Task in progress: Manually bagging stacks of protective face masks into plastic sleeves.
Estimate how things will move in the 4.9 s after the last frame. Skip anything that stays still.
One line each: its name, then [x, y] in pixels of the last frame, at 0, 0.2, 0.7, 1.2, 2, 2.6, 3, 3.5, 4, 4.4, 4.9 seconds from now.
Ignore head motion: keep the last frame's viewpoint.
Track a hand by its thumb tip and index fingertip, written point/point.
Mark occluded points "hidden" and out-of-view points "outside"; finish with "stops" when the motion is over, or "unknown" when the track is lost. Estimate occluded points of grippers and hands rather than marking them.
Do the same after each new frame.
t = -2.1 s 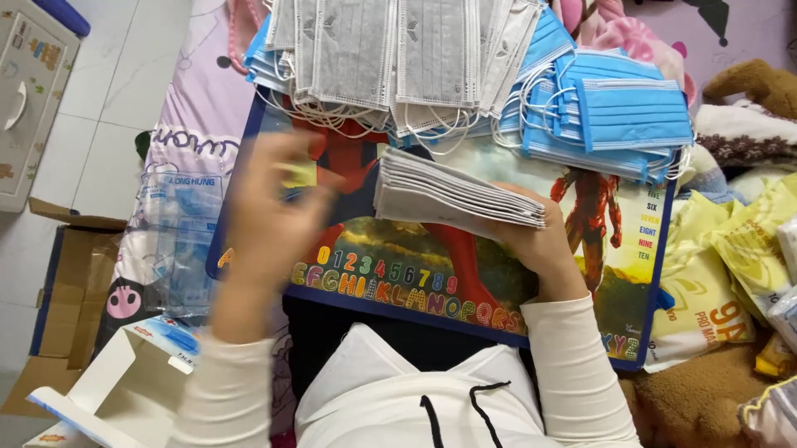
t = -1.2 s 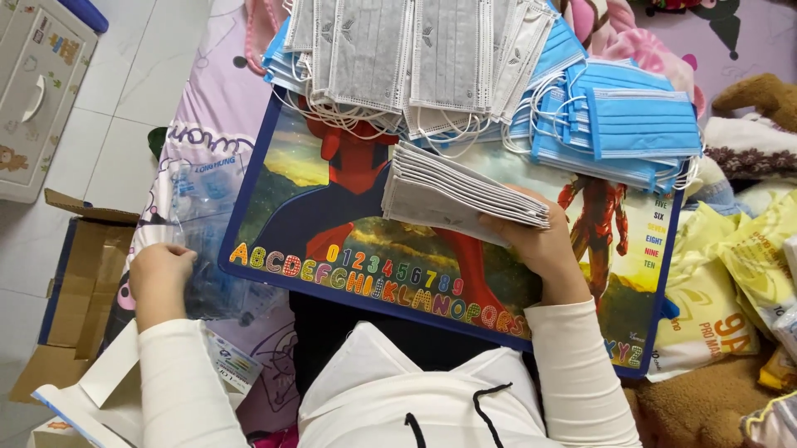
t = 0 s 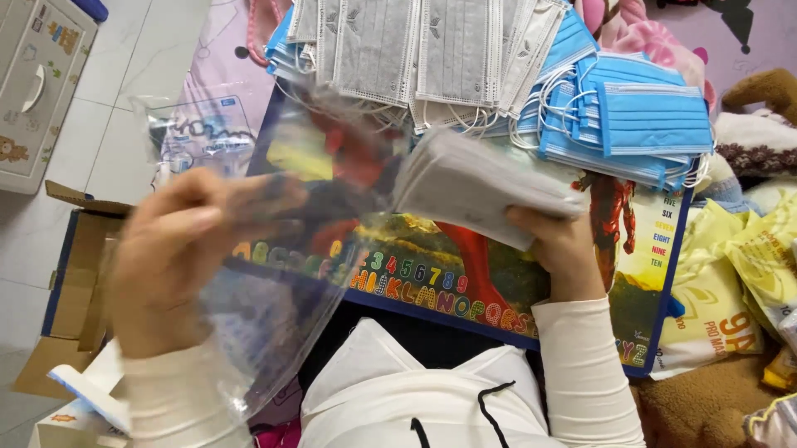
stack of grey face masks: [483, 184] [607, 143] [524, 183] [559, 162] [540, 164] [519, 232] [531, 215] [518, 226] [521, 233] [516, 229] [518, 214]
clear plastic sleeve with blue print: [293, 249] [408, 197] [410, 209] [404, 208] [393, 210] [393, 210] [405, 213] [399, 234] [383, 252] [390, 234] [394, 230]
left hand: [214, 224]/[221, 214] [343, 183]/[338, 185] [383, 186]/[397, 147] [439, 235]/[431, 170] [510, 251]/[478, 165] [526, 234]/[516, 196] [435, 160]/[433, 141] [432, 199]/[453, 156] [440, 223]/[462, 202] [441, 184]/[451, 176] [454, 199]/[487, 177]
right hand: [515, 219]/[528, 183] [608, 205]/[596, 167] [554, 207]/[570, 182] [579, 192]/[603, 176] [565, 218]/[571, 179] [505, 250]/[517, 203] [515, 212]/[538, 198] [502, 223]/[523, 207] [521, 254]/[527, 209] [521, 252]/[526, 207] [518, 238]/[524, 198]

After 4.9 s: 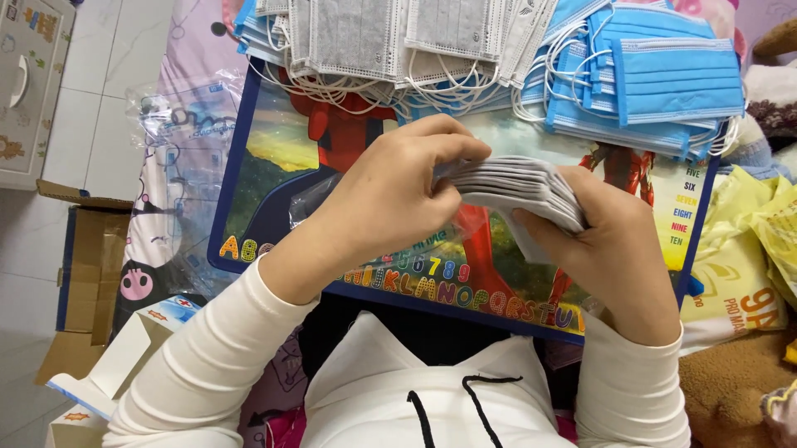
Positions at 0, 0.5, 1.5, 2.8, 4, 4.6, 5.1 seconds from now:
stack of grey face masks: [521, 199] [529, 199] [547, 202] [506, 214] [480, 251] [482, 280] [464, 239]
clear plastic sleeve with blue print: [380, 221] [388, 249] [382, 254] [371, 258] [372, 247] [347, 159] [439, 89]
left hand: [447, 186]/[483, 160] [446, 192]/[496, 158] [434, 209]/[493, 163] [406, 202]/[409, 203] [425, 187]/[444, 182] [495, 204]/[516, 195] [471, 220]/[446, 161]
right hand: [520, 225]/[527, 181] [529, 227]/[538, 168] [541, 218]/[550, 175] [504, 221]/[498, 185] [464, 237]/[461, 210] [469, 251]/[465, 224] [475, 219]/[484, 182]

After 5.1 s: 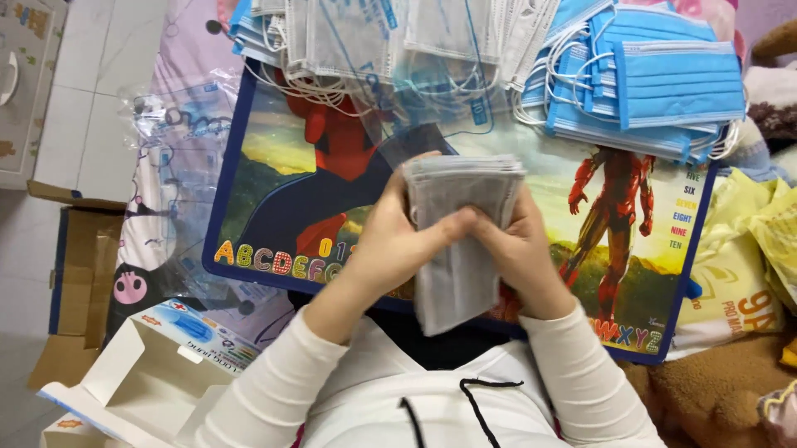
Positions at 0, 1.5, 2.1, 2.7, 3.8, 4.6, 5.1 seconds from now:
stack of grey face masks: [458, 239] [446, 255] [412, 222] [430, 196] [481, 173] [470, 158] [485, 157]
clear plastic sleeve with blue print: [430, 87] [462, 116] [388, 101] [426, 104] [494, 114] [473, 140] [487, 145]
left hand: [465, 221]/[438, 160] [440, 242]/[423, 219] [397, 221]/[373, 215] [381, 198]/[392, 203] [454, 229]/[437, 200] [456, 262]/[427, 280] [451, 287]/[427, 301]
right hand: [469, 219]/[477, 180] [496, 239]/[487, 238] [458, 288]/[442, 255] [457, 270]/[453, 269] [483, 262]/[473, 257] [445, 284]/[478, 244] [467, 235]/[491, 244]

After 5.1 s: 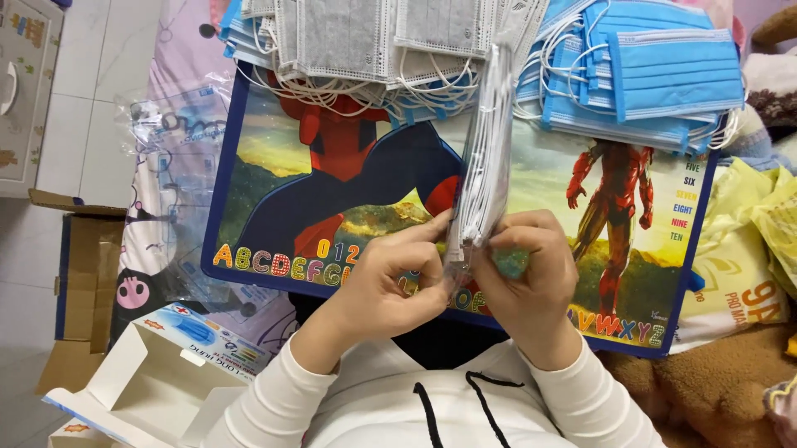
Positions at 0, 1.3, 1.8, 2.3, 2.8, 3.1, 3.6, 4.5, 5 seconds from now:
stack of grey face masks: [483, 156] [487, 214] [447, 209] [448, 228] [449, 238] [454, 254] stops
clear plastic sleeve with blue print: [486, 143] [483, 202] [447, 206] [447, 223] [449, 232] [454, 250] [453, 256] [454, 248] [454, 256]
left hand: [450, 286]/[426, 300] [329, 61]/[311, 42] [435, 153]/[433, 134] [419, 152]/[441, 141] [442, 203]/[452, 149] [453, 227]/[465, 160] [439, 174]/[473, 159] [471, 202]/[463, 149] [429, 203]/[444, 213]
right hand: [467, 234]/[490, 242] [505, 172]/[510, 156] [509, 129]/[501, 127] [510, 138]/[507, 143] [553, 148]/[585, 110] [471, 189]/[464, 168] [461, 215]/[472, 202] [503, 185]/[504, 169] [511, 217]/[506, 214]

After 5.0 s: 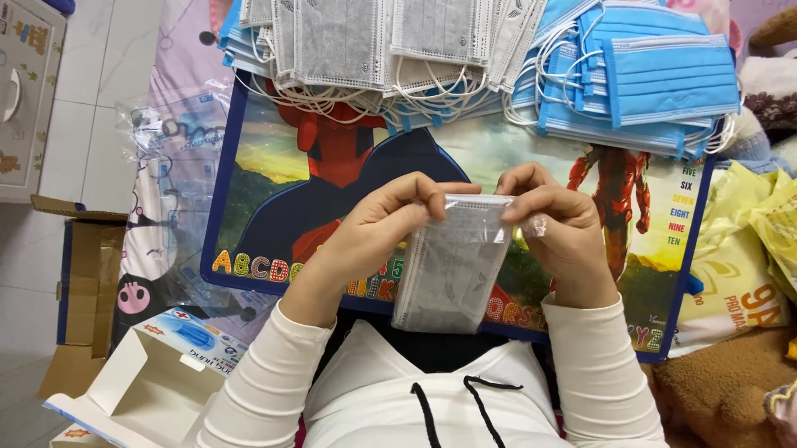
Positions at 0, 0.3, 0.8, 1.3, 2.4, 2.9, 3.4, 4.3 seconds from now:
stack of grey face masks: [453, 264] [449, 266] [458, 269] [456, 265] hidden [739, 305] [723, 309] [723, 309]
clear plastic sleeve with blue print: [453, 261] [449, 266] [458, 269] [456, 265] hidden [739, 305] [723, 309] [723, 309]
small bunch of grey face masks: [440, 30] [440, 30] [440, 30] [440, 30] [440, 30] [440, 30] [423, 24] [523, 53]
left hand: [428, 208]/[443, 217] [421, 221]/[412, 227] [453, 235]/[456, 215] [422, 203]/[449, 190] [439, 220]/[452, 192] [435, 227]/[447, 204] [428, 238]/[441, 219] [426, 170]/[435, 138]
right hand: [510, 221]/[505, 218] [505, 222]/[497, 243] [459, 237]/[467, 195] [524, 195]/[501, 210] unknown

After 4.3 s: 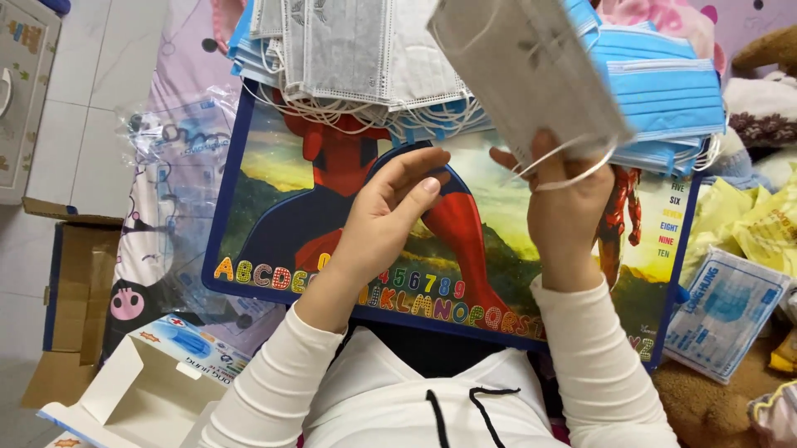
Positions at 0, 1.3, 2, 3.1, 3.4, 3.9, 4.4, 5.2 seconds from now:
small bunch of grey face masks: [529, 72] [397, 188] [399, 202] [389, 198] [388, 206] [405, 227] [404, 222] [409, 233]
grey face mask: [346, 47] [346, 47] [338, 31] [461, 102] [393, 185] [421, 220] [399, 215] hidden
light grey face mask: [421, 56] [421, 56] [421, 56] [421, 56] [421, 56] [487, 14] [429, 224] [417, 239]
left hand: [433, 181]/[440, 149] [387, 193]/[403, 182] [386, 197]/[403, 188] [361, 177]/[395, 172] [381, 190]/[396, 178] [395, 232]/[411, 212] [373, 197]/[417, 194] [402, 238]/[414, 210]
right hand: [544, 127]/[551, 119] [483, 52]/[526, 28] [344, 96]/[340, 21] [488, 155]/[474, 132] [417, 247]/[405, 207] [517, 48]/[512, 27] [454, 183]/[464, 183] [333, 93]/[308, 53]

